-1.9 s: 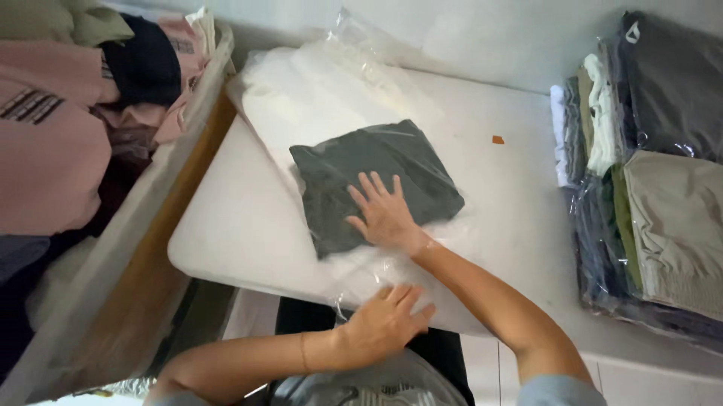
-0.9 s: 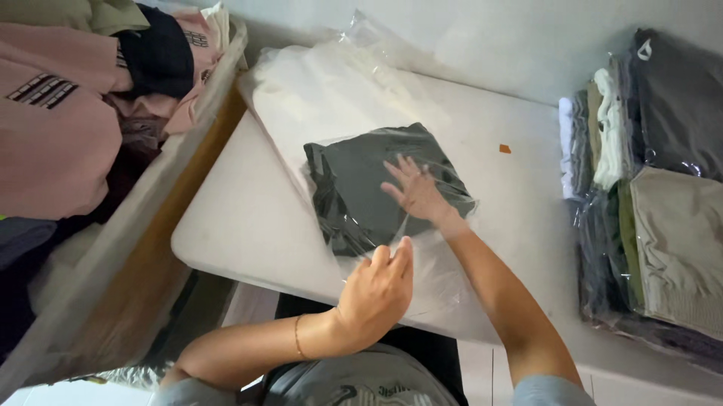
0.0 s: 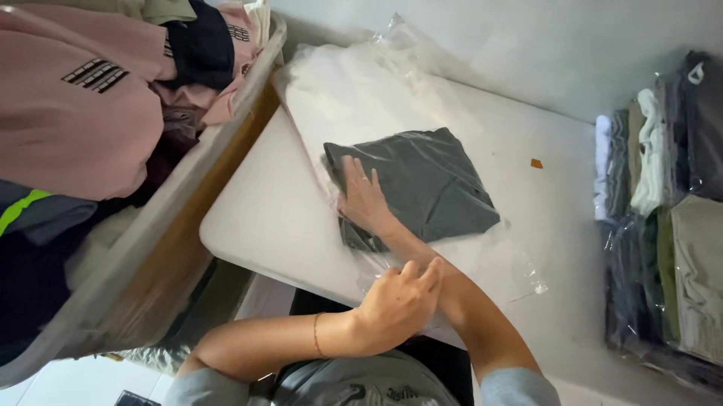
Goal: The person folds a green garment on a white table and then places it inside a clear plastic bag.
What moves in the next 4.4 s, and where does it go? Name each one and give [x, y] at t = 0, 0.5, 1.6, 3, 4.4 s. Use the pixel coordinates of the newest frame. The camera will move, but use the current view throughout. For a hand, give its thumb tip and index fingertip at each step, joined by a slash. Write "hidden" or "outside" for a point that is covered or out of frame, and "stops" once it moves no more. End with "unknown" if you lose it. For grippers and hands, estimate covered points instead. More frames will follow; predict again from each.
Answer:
dark green folded garment: [409, 188] [391, 194] [395, 194] [395, 192] [386, 196]
clear plastic bag: [420, 212] [401, 216] [410, 225] [404, 217] [398, 230]
left hand: [424, 288]/[433, 276] [424, 284]/[441, 268] [464, 350]/[454, 344] [458, 323]/[429, 253] [328, 197]/[299, 184]
right hand: [344, 190]/[345, 157] [320, 206]/[319, 173] [404, 187]/[410, 169] [323, 205]/[320, 173] [446, 197]/[457, 193]

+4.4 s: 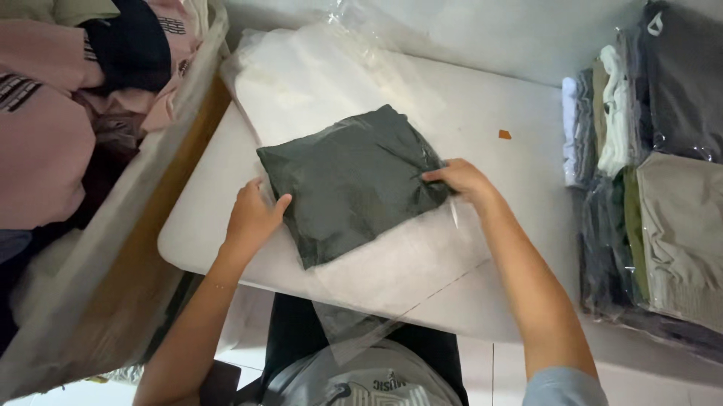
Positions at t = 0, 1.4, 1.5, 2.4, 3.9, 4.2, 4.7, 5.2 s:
dark green folded garment: [352, 184] [416, 199] [417, 196] [422, 198] [418, 191] [418, 194] [419, 197] [424, 194]
clear plastic bag: [368, 218] [426, 233] [426, 231] [430, 223] [437, 220] [437, 223] [433, 222] [433, 217]
left hand: [289, 192]/[258, 181] [366, 209]/[345, 180] [415, 280]/[414, 260] [460, 275]/[461, 271] [470, 309]/[468, 303] [471, 309]/[467, 304] [471, 302]/[465, 300] [472, 284]/[468, 275]
right hand: [414, 178]/[427, 172] [498, 343]/[481, 346] [474, 338]/[479, 330] [426, 253]/[433, 222] [418, 156]/[460, 129] [446, 187]/[475, 172] [402, 201]/[396, 178] [386, 206]/[379, 190]

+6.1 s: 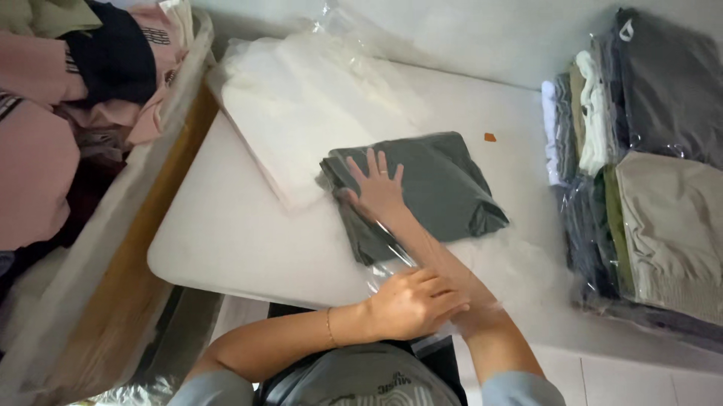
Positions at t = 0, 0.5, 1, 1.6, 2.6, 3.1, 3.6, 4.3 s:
dark green folded garment: [412, 195] [411, 193] [406, 190] [414, 199] [419, 197] [431, 210] [431, 219] [531, 151]
clear plastic bag: [424, 220] [421, 218] [416, 218] [430, 225] [426, 225] [436, 240] [434, 247] [533, 191]
left hand: [465, 302]/[461, 298] [454, 297]/[441, 304] [437, 283]/[440, 291] [460, 304]/[450, 303] [437, 285]/[433, 245] [436, 291]/[437, 266] [422, 338]/[421, 316] [401, 270]/[406, 236]
right hand: [342, 188]/[350, 158] [350, 241]/[339, 214] [333, 196]/[332, 167] [393, 234]/[397, 198] [452, 189]/[466, 173] [473, 319]/[488, 278] [503, 235]/[527, 236] [510, 134]/[529, 111]

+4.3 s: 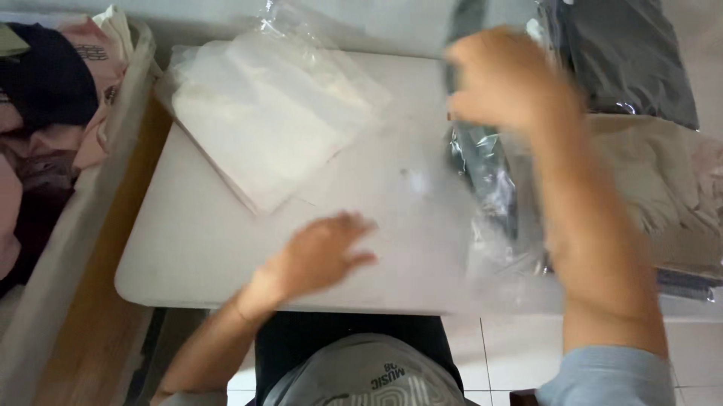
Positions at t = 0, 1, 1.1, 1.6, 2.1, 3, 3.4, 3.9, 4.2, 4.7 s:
dark green folded garment: [480, 124] [384, 176] [383, 175] [383, 177] [384, 178] [383, 179] [384, 178] [382, 190] stops
clear plastic bag: [488, 164] [385, 212] [384, 211] [386, 213] [386, 212] [385, 213] [385, 212] [382, 224] [384, 221] [387, 197]
left hand: [372, 259]/[373, 224] [372, 205]/[374, 178] [365, 196]/[364, 178] [380, 192]/[374, 162] [379, 193]/[374, 163] [375, 241]/[380, 206] [323, 248]/[326, 244] [307, 313]/[320, 275] [296, 280]/[310, 274] [299, 206]/[306, 219]
right hand: [458, 109]/[473, 84] [413, 178]/[424, 151] [409, 172]/[421, 147] [395, 182]/[403, 153] [394, 182]/[402, 154] [397, 244]/[397, 189] [463, 233]/[454, 217] [480, 328]/[470, 265] [466, 307]/[455, 288] [476, 217]/[472, 227]

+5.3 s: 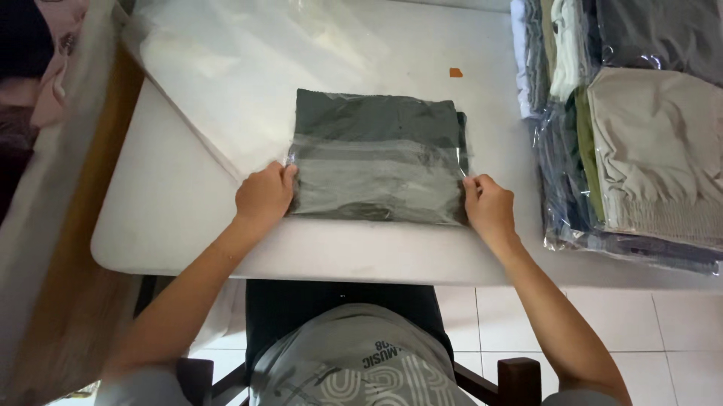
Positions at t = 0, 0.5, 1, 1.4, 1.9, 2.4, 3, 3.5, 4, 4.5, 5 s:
left hand: [292, 167]/[281, 181] [383, 226]/[397, 192] [376, 195]/[379, 158] [377, 198]/[367, 152] [377, 199]/[367, 154] [378, 199]/[367, 153] [388, 151]/[377, 116] stops
right hand: [465, 179]/[468, 189] [469, 181]/[499, 166] [393, 192]/[399, 153] [395, 194]/[403, 152] [395, 193]/[402, 153] [396, 194]/[402, 155] [388, 154]/[403, 116] [392, 150]/[408, 118] stops

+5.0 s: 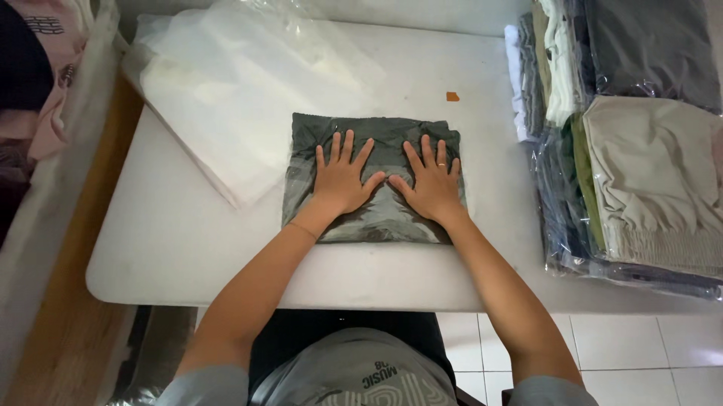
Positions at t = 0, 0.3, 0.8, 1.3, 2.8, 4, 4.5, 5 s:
dark green folded garment: [374, 179] [373, 182] [375, 177] [376, 177] [390, 186] [374, 205] [371, 207] [365, 213]
clear plastic bag: [374, 180] [373, 183] [375, 178] [376, 179] [390, 186] [374, 205] [371, 207] [365, 213]
left hand: [384, 173]/[370, 141] [367, 168]/[350, 136] [345, 157]/[327, 125] [300, 173]/[301, 174] [209, 91]/[216, 132] [286, 139]/[284, 153] [283, 140]/[273, 154] [277, 204]/[260, 185]
right hand: [391, 176]/[406, 144] [403, 168]/[414, 141] [405, 165]/[425, 137] [445, 183]/[444, 175] [557, 119]/[541, 126] [459, 148]/[463, 161] [459, 148]/[464, 166] [443, 202]/[456, 197]

